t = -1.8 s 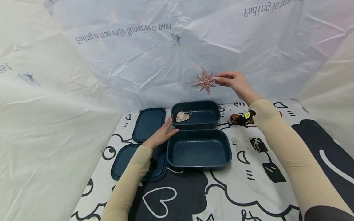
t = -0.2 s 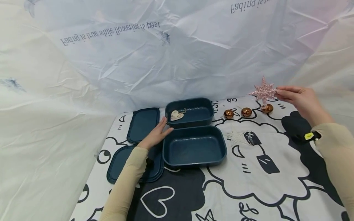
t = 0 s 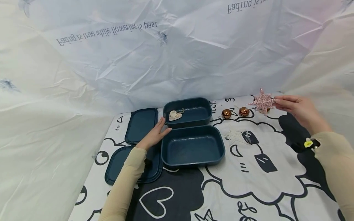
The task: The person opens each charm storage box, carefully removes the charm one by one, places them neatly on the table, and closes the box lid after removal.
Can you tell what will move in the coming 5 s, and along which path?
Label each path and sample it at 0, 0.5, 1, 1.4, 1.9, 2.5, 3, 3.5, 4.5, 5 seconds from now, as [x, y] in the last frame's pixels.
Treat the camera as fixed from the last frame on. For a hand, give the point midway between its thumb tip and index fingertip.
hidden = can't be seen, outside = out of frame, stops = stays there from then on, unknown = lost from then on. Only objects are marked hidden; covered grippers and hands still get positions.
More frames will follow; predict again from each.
pink glitter star ornament: [263, 102] [263, 116] [264, 125] [265, 129] [264, 131] stops
right hand: [278, 99] [275, 115] [276, 123] [276, 126] [277, 128] stops

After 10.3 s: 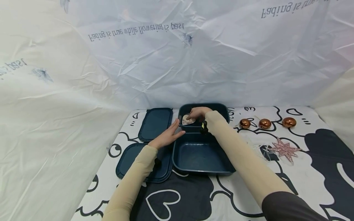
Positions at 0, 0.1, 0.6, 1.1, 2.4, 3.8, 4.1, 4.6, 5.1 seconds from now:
cream wooden heart ornament: [188, 120] [188, 121] [188, 123] [187, 123] [189, 121] [204, 94] [224, 89] [265, 84] [307, 88]
right hand: [188, 118] [187, 119] [186, 122] [186, 123] [188, 116] [203, 87] [222, 81] [265, 74] [308, 77]

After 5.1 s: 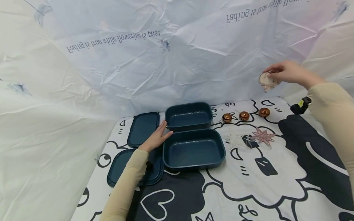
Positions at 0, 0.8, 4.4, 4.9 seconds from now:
cream wooden heart ornament: [269, 81] [293, 109] hidden hidden
right hand: [270, 72] [294, 101] unknown

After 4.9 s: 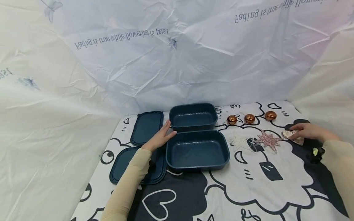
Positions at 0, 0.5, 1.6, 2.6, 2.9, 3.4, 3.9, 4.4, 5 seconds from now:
large dark teal box lid: [131, 165] [131, 165] [131, 165] [131, 165] [131, 165] [131, 165] [131, 165] [140, 161] [141, 162]
left hand: [174, 127] [173, 126] [100, 121] [100, 138] [105, 141] [115, 146] [119, 149] [118, 151] [118, 153]

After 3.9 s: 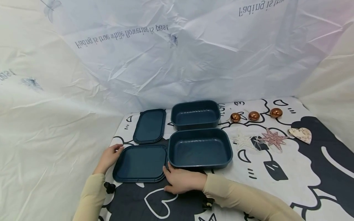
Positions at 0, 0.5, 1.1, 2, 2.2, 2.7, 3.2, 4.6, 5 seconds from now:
large dark teal box lid: [141, 163] [140, 162] [140, 163] [137, 163] [133, 160] [124, 150] [134, 134] [196, 106] [203, 111]
left hand: [122, 147] [122, 149] [121, 152] [116, 153] [112, 150] [98, 140] [105, 124] [151, 109] [156, 113]
right hand: [162, 181] [164, 183] [161, 184] [161, 180] [158, 176] [154, 162] [168, 140] [244, 98] [252, 97]

